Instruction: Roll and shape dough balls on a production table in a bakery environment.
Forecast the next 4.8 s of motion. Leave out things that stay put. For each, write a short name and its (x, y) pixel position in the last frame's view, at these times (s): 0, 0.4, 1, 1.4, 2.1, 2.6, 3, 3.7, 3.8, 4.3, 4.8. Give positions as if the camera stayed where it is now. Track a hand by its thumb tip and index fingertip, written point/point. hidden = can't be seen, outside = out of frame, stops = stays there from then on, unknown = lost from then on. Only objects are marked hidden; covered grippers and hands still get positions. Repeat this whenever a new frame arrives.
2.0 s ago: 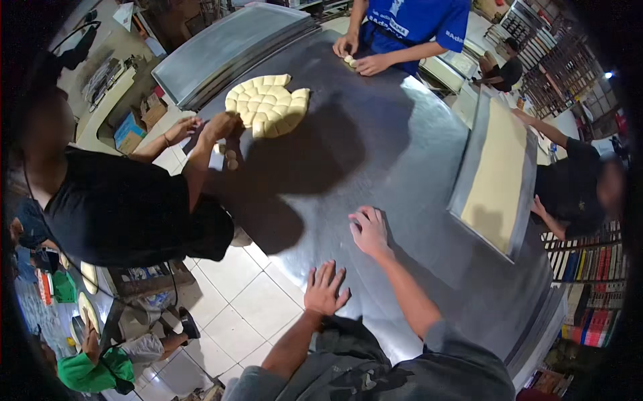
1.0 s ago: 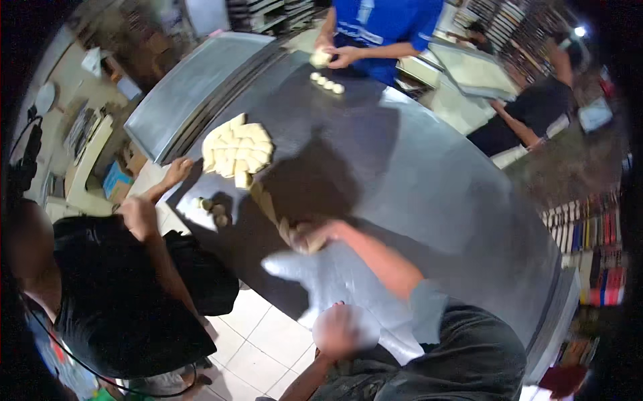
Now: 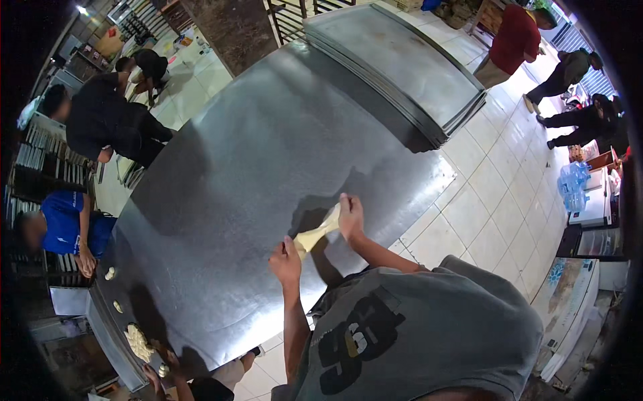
strip of dough pieces: (316, 233) (292, 231) stops
left hand: (287, 239)/(288, 249) (298, 242)/(269, 232) (353, 260)/(347, 260) (363, 299)/(351, 301) (313, 264)/(308, 266) (295, 255)/(289, 256) (299, 254)/(299, 259) (325, 228)/(311, 214) (321, 232)/(305, 217) (376, 231)/(355, 217) (355, 235)/(343, 230)
right hand: (341, 198)/(336, 203) (366, 187)/(363, 184) (317, 260)/(321, 258) (352, 297)/(377, 294) (373, 204)/(375, 195) (389, 157)/(396, 157) (376, 167)/(383, 166) (314, 201)/(307, 186) (326, 213)/(321, 200) (359, 231)/(357, 226) (332, 234)/(340, 238)

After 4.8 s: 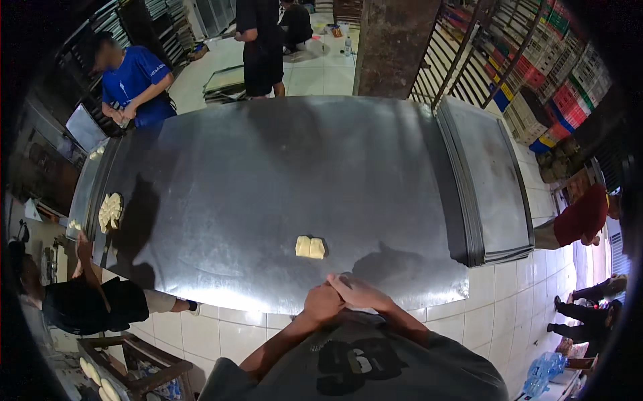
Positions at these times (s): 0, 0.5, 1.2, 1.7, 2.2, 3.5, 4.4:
small dough ball: hidden hidden hidden hidden (301, 292) (334, 273) (334, 273)
small dough ball: hidden hidden hidden hidden (397, 259) (373, 269) (373, 269)
left hand: (348, 296)/(340, 285) (323, 277)/(323, 267) (310, 257)/(303, 251) (294, 284)/(289, 283) (302, 300)/(294, 288) (330, 254)/(318, 235) (336, 311)/(333, 303)
right hand: (332, 281)/(334, 290) (399, 259)/(395, 254) (392, 245)/(395, 244) (403, 267)/(407, 267) (392, 269)/(392, 259) (389, 251)/(389, 253) (332, 308)/(332, 317)

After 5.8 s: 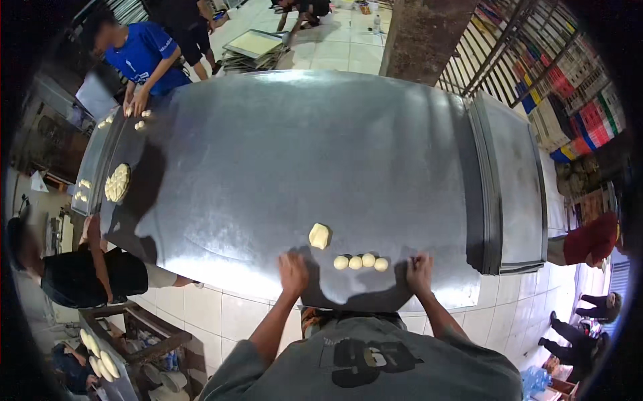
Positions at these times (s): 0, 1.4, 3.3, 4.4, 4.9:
strip of dough pieces: (320, 236) (320, 236) (320, 236) (301, 240) hidden
left hand: (298, 258)/(294, 255) (319, 266)/(318, 257) (70, 302)/(71, 298) (313, 266)/(300, 246) (318, 303)/(314, 290)
right hand: (414, 258)/(419, 254) (485, 245)/(485, 242) unknown

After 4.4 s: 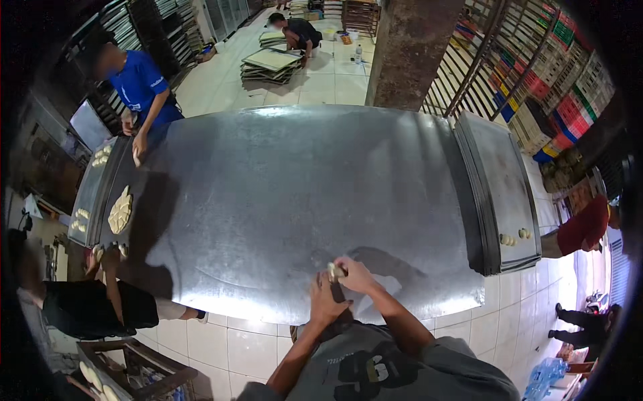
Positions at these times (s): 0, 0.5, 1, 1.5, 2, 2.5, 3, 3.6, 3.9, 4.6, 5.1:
small chunk of dough: hidden hidden hidden hidden hidden hidden hidden hidden hidden (195, 241) (332, 284)
left hand: (348, 293)/(334, 277) (361, 326)/(353, 315) (350, 357)/(346, 350) (331, 288)/(326, 283) (312, 291)/(308, 291) (309, 275)/(304, 276) (344, 286)/(338, 268) (323, 292)/(309, 279) (288, 258)/(280, 253) (205, 239)/(204, 234) (350, 304)/(354, 310)
right hand: (339, 277)/(340, 270) (350, 302)/(349, 293) (372, 347)/(371, 352) (386, 289)/(394, 281) (381, 288)/(385, 287) (369, 270)/(376, 268) (368, 284)/(369, 267) (428, 283)/(435, 270) (447, 279)/(453, 267) (455, 279)/(460, 269) (348, 286)/(338, 278)

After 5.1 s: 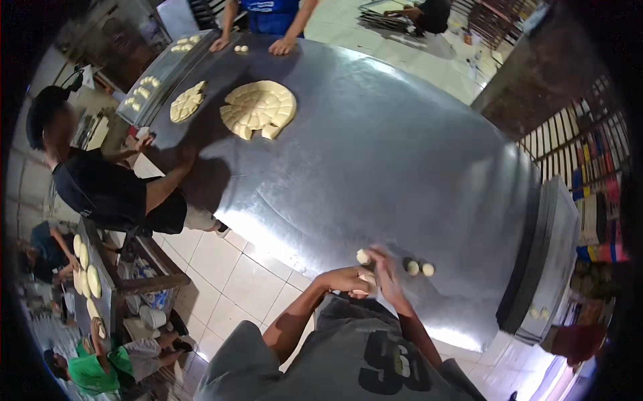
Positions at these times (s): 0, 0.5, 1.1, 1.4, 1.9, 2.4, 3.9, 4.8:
small chunk of dough: (364, 258) (327, 259) (344, 269) (344, 269) (344, 269) (344, 269) hidden hidden
left hand: (369, 285)/(369, 291) (340, 272)/(345, 273) (355, 318)/(356, 307) (327, 323)/(332, 318) (291, 218)/(286, 218) (268, 214)/(262, 218) (325, 307)/(325, 300) (306, 249)/(302, 243)
right hand: (377, 267)/(371, 255) (348, 286)/(346, 272) (352, 296)/(349, 298) (369, 333)/(371, 342) (423, 293)/(428, 292) (429, 306)/(435, 307) (331, 287)/(333, 285) (426, 296)/(435, 294)

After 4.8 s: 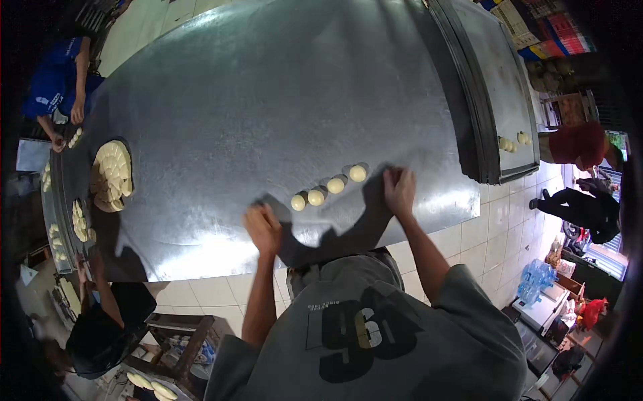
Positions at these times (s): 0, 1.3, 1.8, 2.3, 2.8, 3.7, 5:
round slab of divided dough: (111, 175) (111, 175) (111, 175) (111, 175) (111, 175) (163, 133) outside
left hand: (263, 213)/(256, 210) (274, 212)/(269, 199) (401, 160)/(397, 148) (445, 146)/(445, 131) (214, 220)/(206, 220) (195, 154)/(204, 157) (327, 112)/(315, 87)
right hand: (397, 175)/(404, 168) (339, 152)/(344, 143) (484, 126)/(480, 132) (413, 226)/(413, 222) (331, 174)/(327, 162) (195, 105)/(206, 95) (393, 57)/(373, 70)

